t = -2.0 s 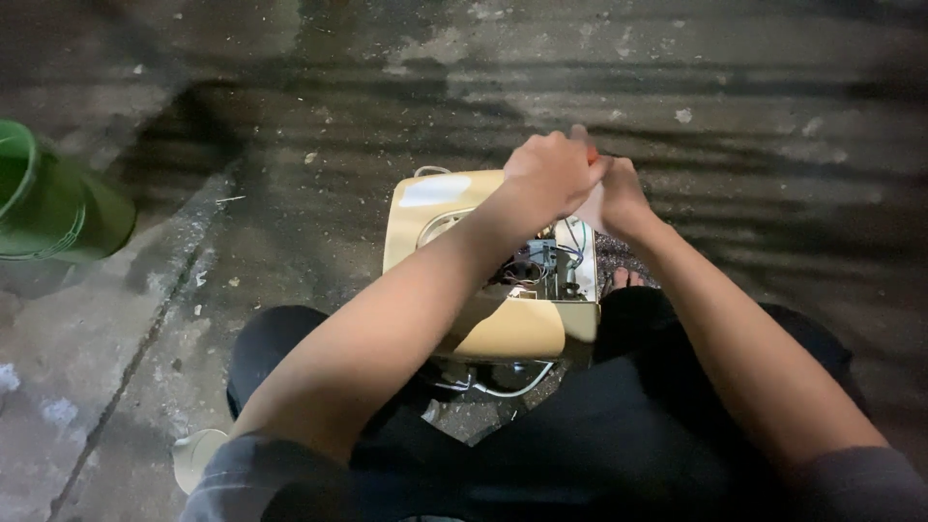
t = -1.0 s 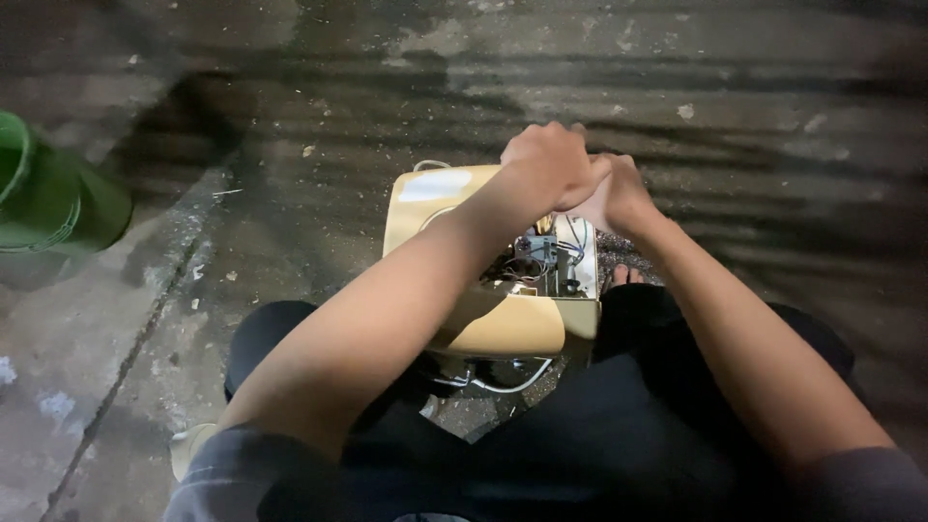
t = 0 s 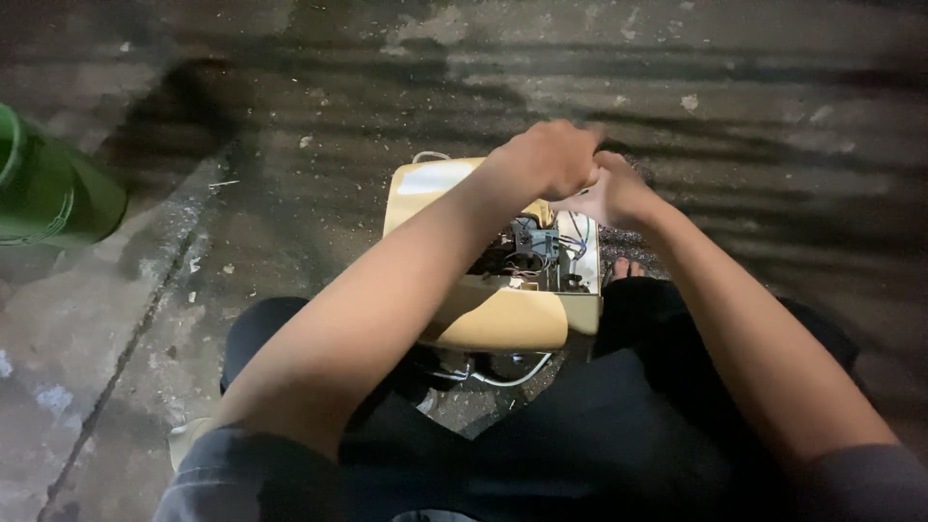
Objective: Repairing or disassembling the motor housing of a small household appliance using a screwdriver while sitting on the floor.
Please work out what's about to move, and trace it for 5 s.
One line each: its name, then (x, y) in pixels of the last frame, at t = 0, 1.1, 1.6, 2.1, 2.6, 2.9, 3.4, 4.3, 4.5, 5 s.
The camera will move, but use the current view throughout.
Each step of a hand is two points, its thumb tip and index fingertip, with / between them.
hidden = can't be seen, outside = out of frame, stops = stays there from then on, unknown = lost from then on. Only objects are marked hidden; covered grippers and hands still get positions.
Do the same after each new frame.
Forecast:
screwdriver with orange and blue handle: (587, 186) hidden hidden (474, 169) (500, 172) (522, 165) (525, 160) (492, 405) (474, 378) (512, 482)
left hand: (595, 168)/(580, 156) (581, 160)/(569, 138) (583, 184)/(585, 170) (487, 181)/(448, 154) (524, 197)/(513, 185) (522, 191)/(523, 178) (532, 201)/(524, 194) (485, 427)/(498, 410) (468, 406)/(493, 381) (495, 493)/(532, 479)
right hand: (557, 194)/(563, 173) (551, 207)/(553, 181) (583, 212)/(589, 196) (724, 517)/(719, 520) (638, 475)/(639, 474) (654, 475)/(653, 471) (682, 487)/(688, 491) (849, 492)/(859, 499) outside (613, 401)/(607, 380)

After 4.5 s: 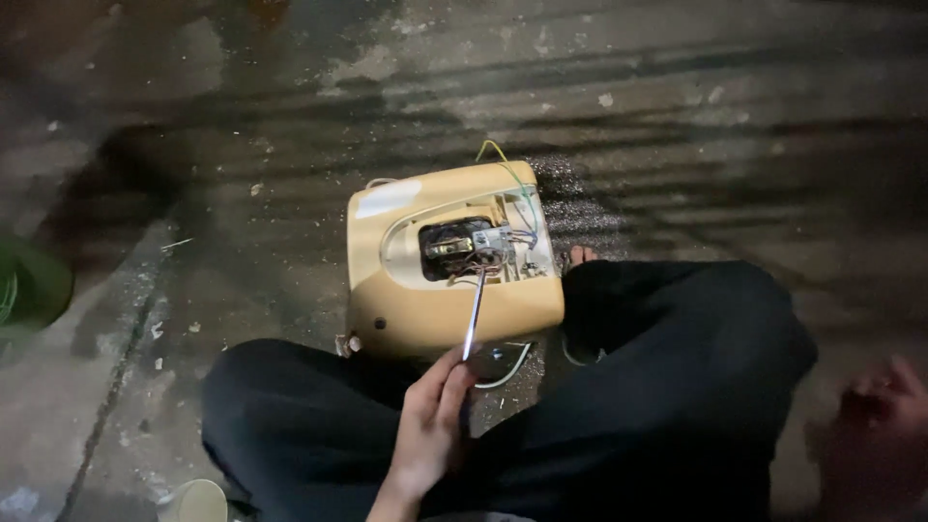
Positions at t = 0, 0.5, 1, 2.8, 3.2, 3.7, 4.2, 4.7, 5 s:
screwdriver with orange and blue handle: (467, 351) (515, 434) (493, 426) (382, 442) (426, 436) (461, 409) stops
small metal screw: hidden (563, 332) (539, 342) hidden hidden hidden (536, 229) (533, 234) hidden
left hand: (465, 375)/(484, 352) (502, 446)/(532, 429) (478, 453)/(505, 432) (380, 472)/(392, 469) (422, 463)/(437, 460) (459, 424)/(477, 441) (467, 423)/(486, 431) stops
right hand: (862, 375)/(860, 393) (587, 345)/(578, 328) (552, 344)/(541, 330) (629, 435)/(626, 437) (680, 430)/(676, 423) (872, 377)/(888, 335) (537, 234)/(543, 232) (537, 238)/(541, 239) (535, 240)/(536, 242)

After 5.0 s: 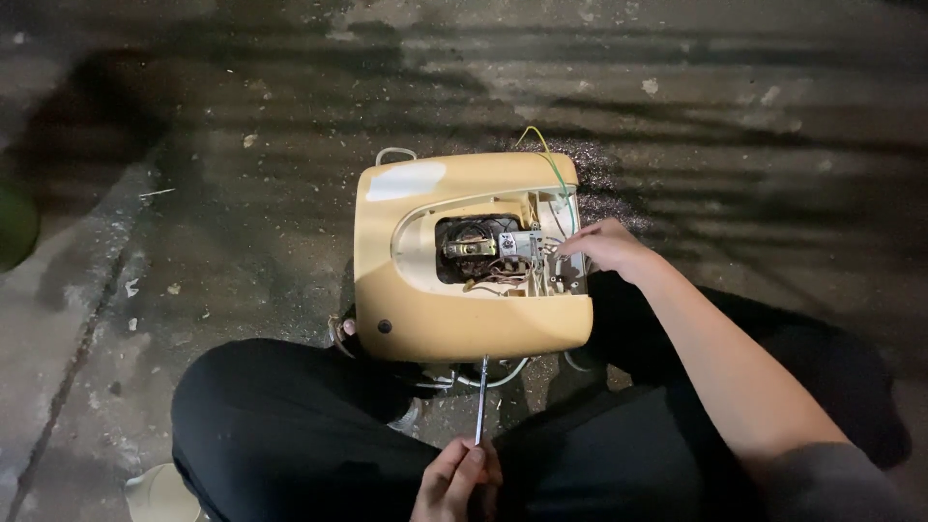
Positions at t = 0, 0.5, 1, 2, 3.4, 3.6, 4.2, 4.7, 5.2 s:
screwdriver with orange and blue handle: (478, 435) (478, 435) (485, 433) (489, 440) (487, 441) (487, 441) (486, 442) (484, 442) (485, 391)
right hand: (564, 251)/(563, 251) (562, 252)/(564, 259) (553, 253)/(559, 253) (597, 248)/(586, 224) (543, 246)/(541, 239) (549, 245)/(547, 233) (546, 241)/(555, 230) (545, 244)/(558, 224) (541, 249)/(543, 242)

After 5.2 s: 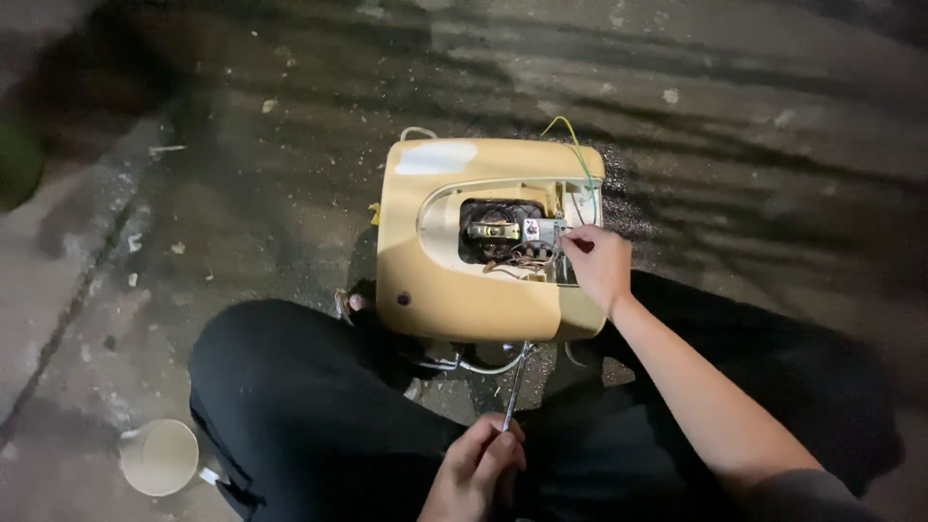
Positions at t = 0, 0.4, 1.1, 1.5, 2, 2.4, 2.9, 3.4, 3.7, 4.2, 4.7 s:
screwdriver with orange and blue handle: (510, 369) (518, 323) (486, 222) (489, 219) (489, 219) (487, 219) (486, 213) (550, 169) (556, 180) (575, 210) (580, 204)
left hand: (505, 434)/(519, 443) (529, 324)/(517, 335) (505, 223)/(502, 234) (514, 219)/(507, 228) (520, 220)/(511, 230) (515, 224)/(506, 230) (523, 220)/(514, 228) (554, 205)/(555, 203) (565, 206)/(565, 205) (579, 188)/(567, 180) (590, 195)/(588, 164)

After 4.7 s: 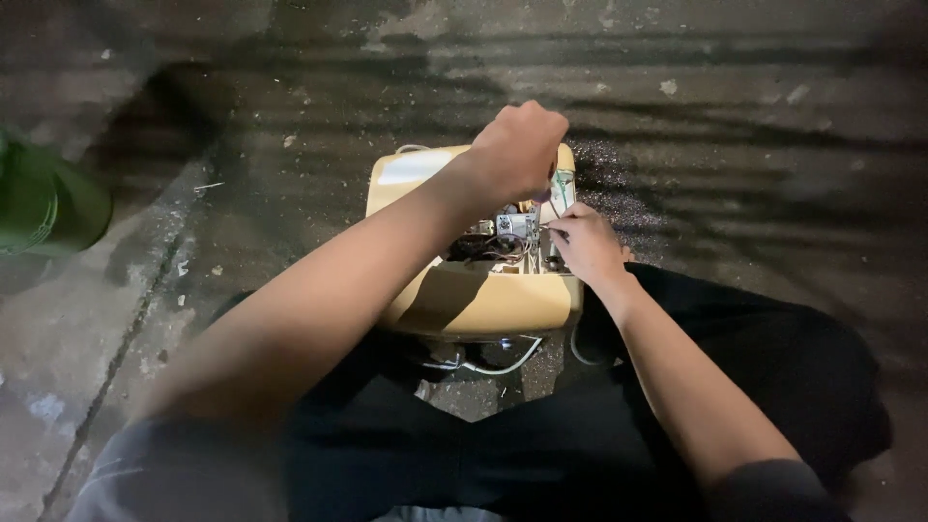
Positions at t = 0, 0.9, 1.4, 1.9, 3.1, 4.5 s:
screwdriver with orange and blue handle: (539, 191) (534, 181) (533, 191) (532, 209) (529, 208) (563, 200)
left hand: (547, 181)/(541, 152) (536, 173)/(549, 136) (542, 162)/(543, 132) (568, 164)/(556, 131) (549, 172)/(557, 140) (566, 170)/(569, 144)
right hand: (552, 235)/(551, 229) (539, 227)/(551, 230) (535, 228)/(552, 230) (540, 228)/(545, 233) (541, 229)/(541, 230) (555, 212)/(542, 188)

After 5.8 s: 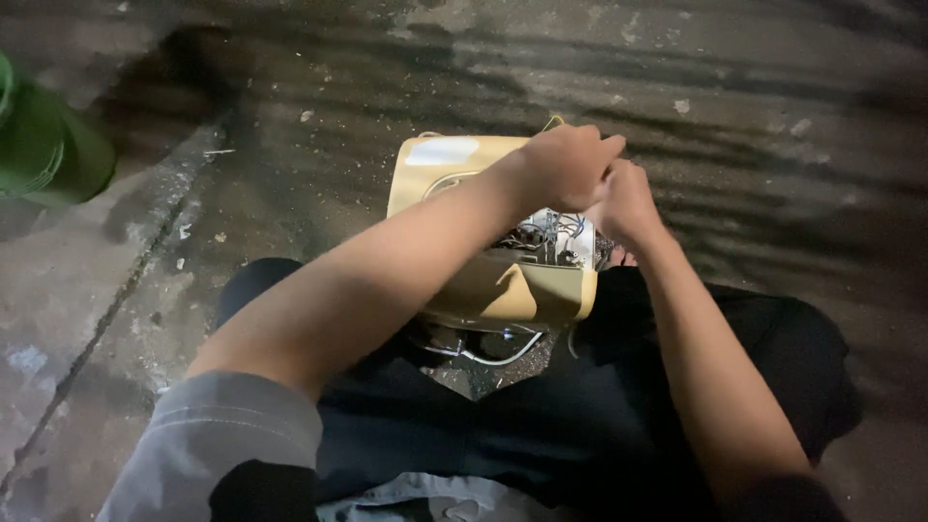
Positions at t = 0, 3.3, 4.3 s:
screwdriver with orange and blue handle: (594, 196) (357, 345) (470, 307)
left hand: (608, 175)/(599, 155) (364, 378)/(370, 348) (469, 324)/(482, 335)
right hand: (565, 217)/(562, 189) (903, 391)/(922, 362) (572, 235)/(569, 228)

